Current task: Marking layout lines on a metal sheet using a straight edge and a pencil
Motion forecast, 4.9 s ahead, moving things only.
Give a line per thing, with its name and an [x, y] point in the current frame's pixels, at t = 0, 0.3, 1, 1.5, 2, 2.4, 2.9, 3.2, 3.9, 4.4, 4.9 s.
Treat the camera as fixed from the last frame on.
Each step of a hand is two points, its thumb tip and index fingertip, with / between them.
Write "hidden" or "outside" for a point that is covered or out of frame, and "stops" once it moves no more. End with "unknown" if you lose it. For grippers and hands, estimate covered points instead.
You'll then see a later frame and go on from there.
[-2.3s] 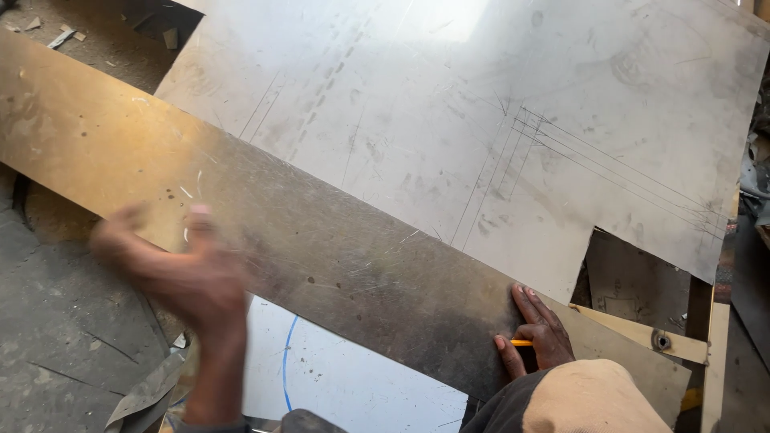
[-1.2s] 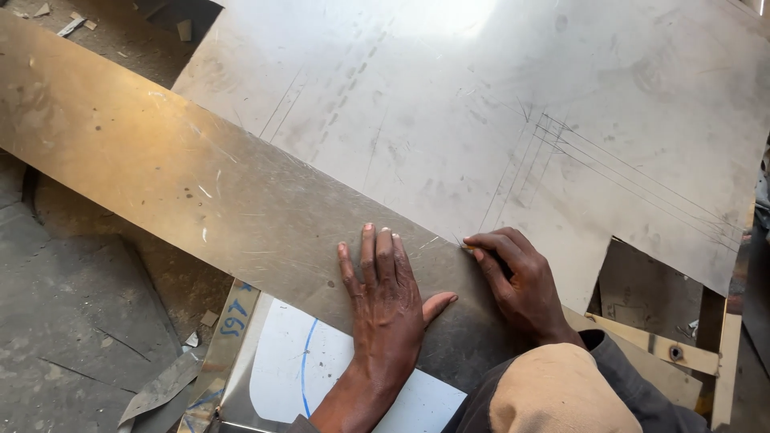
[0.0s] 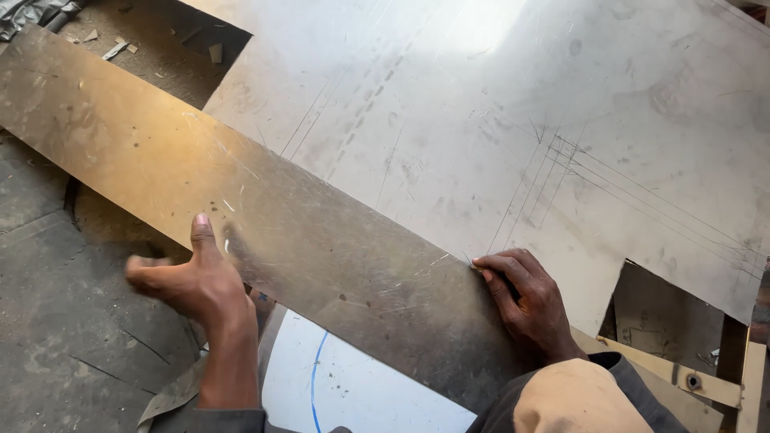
short yellow pencil: [479, 268] [478, 271] [489, 263] [493, 261] [491, 259] [489, 267] [487, 266] [486, 267] [485, 264] [475, 267] hidden
left hand: [214, 219]/[153, 254] [213, 209]/[198, 217] [208, 206]/[188, 213] [208, 206]/[191, 218] [208, 207]/[190, 215] [208, 207]/[190, 217] [208, 207]/[186, 216] [208, 206]/[189, 217] [315, 232]/[294, 226] [466, 303]/[403, 241] [463, 305]/[408, 256]
right hand: [486, 274]/[476, 263] [486, 272]/[474, 264] [500, 268]/[490, 260] [501, 263]/[493, 256] [500, 262]/[491, 256] [496, 267]/[488, 262] [495, 267]/[487, 261] [494, 267]/[485, 261] [494, 266]/[485, 261] [484, 271]/[475, 263] [477, 276]/[471, 269]

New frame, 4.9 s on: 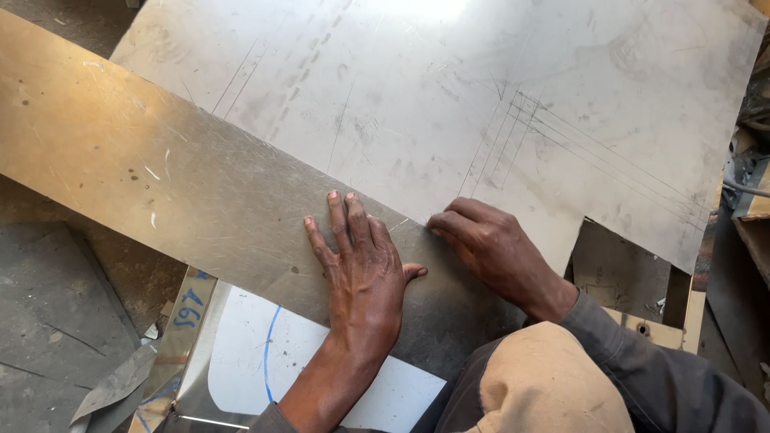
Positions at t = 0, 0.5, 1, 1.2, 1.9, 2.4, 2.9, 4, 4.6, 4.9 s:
short yellow pencil: hidden hidden hidden hidden hidden hidden hidden [470, 246] [483, 296] [477, 308]
left hand: [427, 268]/[366, 220] [430, 268]/[369, 221] [426, 268]/[378, 226] [428, 268]/[382, 211] [427, 269]/[381, 236] [424, 268]/[377, 230] [423, 270]/[380, 234] [428, 270]/[376, 235] [174, 198]/[132, 239] [163, 212]/[142, 256]
right hand: [439, 236]/[433, 229] [462, 245]/[457, 245] [410, 217]/[407, 218] [360, 192]/[365, 199] [309, 157]/[326, 170] [238, 112]/[255, 140] [228, 98]/[240, 127] [476, 241]/[472, 246] [447, 299]/[482, 289] [442, 310]/[476, 296]

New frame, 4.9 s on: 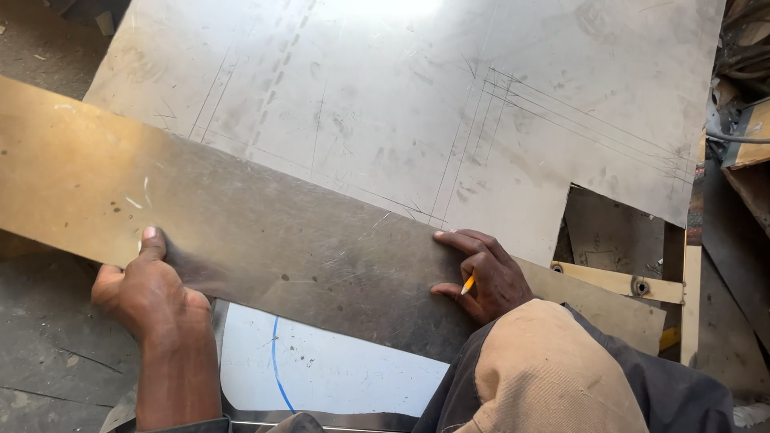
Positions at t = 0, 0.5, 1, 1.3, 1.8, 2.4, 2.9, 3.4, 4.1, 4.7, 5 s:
short yellow pencil: [468, 285] [466, 288] [464, 290] [464, 289] [464, 287] [464, 286] [465, 285] [464, 286] [465, 287] [477, 271] [410, 179]
left hand: [154, 228]/[138, 273] [151, 229]/[128, 278] [149, 228]/[135, 265] [150, 230]/[134, 271] [150, 230]/[135, 264] [150, 229]/[141, 246] [152, 229]/[140, 243] [149, 229]/[134, 235] [143, 235]/[112, 262] [392, 249]/[301, 203] [392, 251]/[304, 206]
right hand: [434, 291]/[466, 273] [435, 290]/[463, 280] [434, 292]/[462, 282] [433, 290]/[462, 280] [432, 290]/[462, 278] [433, 289]/[461, 278] [434, 288]/[461, 279] [433, 287]/[460, 280] [444, 272]/[459, 280] [457, 270]/[465, 274] [400, 154]/[415, 187]

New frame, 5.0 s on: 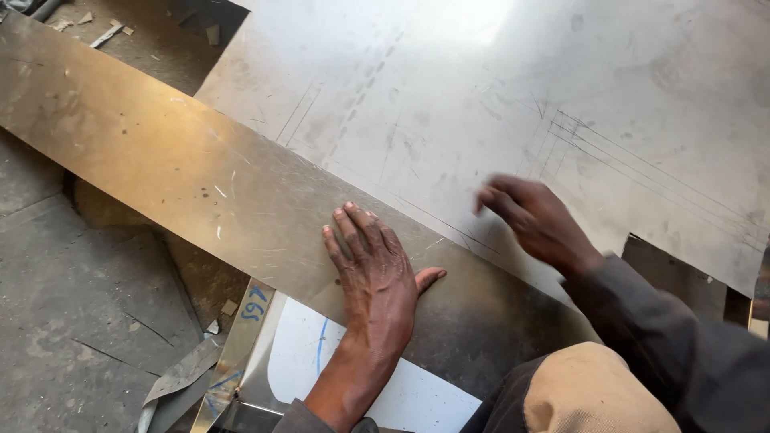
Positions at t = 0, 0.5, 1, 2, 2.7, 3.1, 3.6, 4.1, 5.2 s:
right hand: [476, 181]/[482, 214] [293, 144]/[288, 150] [288, 129]/[304, 146] [437, 220]/[451, 233] [488, 253]/[495, 263] [506, 261]/[500, 268] [441, 239]/[441, 238] [317, 153]/[329, 171] [500, 249]/[505, 265]

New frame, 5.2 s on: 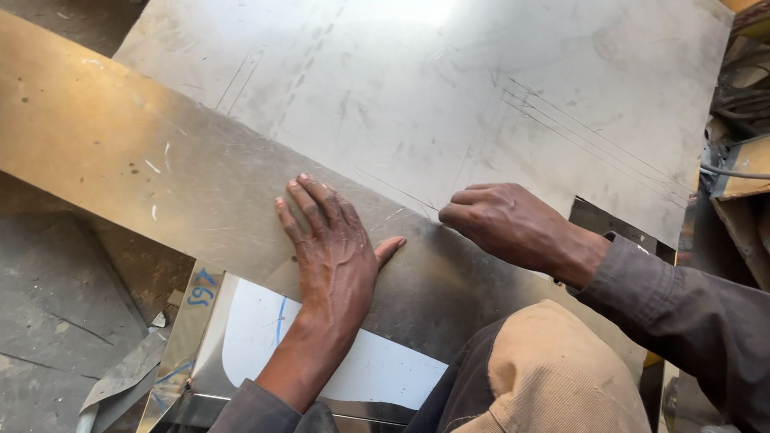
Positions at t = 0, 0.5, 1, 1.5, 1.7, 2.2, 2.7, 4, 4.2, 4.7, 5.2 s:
long metal straight-edge strip: [307, 226] [308, 218] [308, 223] [305, 221] [297, 233] [330, 211] [496, 65] [474, 14] [470, 16] [472, 30] [463, 38]
short yellow pencil: hidden [465, 213] [467, 211] [466, 212] [468, 212] [485, 198] [614, 130] hidden hidden [503, 78] [495, 80]
left hand: [404, 234]/[323, 190] [404, 234]/[325, 183] [263, 203]/[202, 187] [148, 207]/[138, 223] [134, 216]/[130, 227] [77, 192]/[73, 184] outside [312, 22]/outside [296, 46]/outside [300, 63]/outside [307, 77]/outside
right hand: [459, 212]/[464, 228] [468, 214]/[467, 213] [473, 207]/[463, 207] [475, 211]/[462, 215] [482, 208]/[467, 219] [500, 185]/[496, 230] [631, 128]/[596, 152] [501, 67]/[502, 90] [501, 60]/[500, 82] [496, 65]/[496, 84] [491, 72]/[497, 90]

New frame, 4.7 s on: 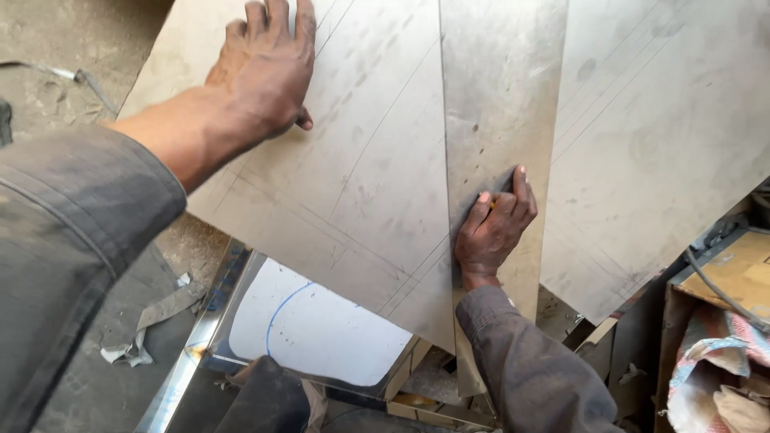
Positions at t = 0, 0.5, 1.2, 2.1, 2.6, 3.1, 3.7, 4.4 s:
long metal straight-edge strip: [500, 109] [493, 102] [497, 128] [497, 140] [498, 130] [497, 128] [503, 103] [503, 105]
left hand: [309, 133]/outside [314, 144]/[308, 3] [304, 154]/[314, 34] [357, 136]/[352, 83] [324, 92]/[320, 0] [262, 91]/[253, 29] [247, 6]/outside [282, 67]/[309, 28]

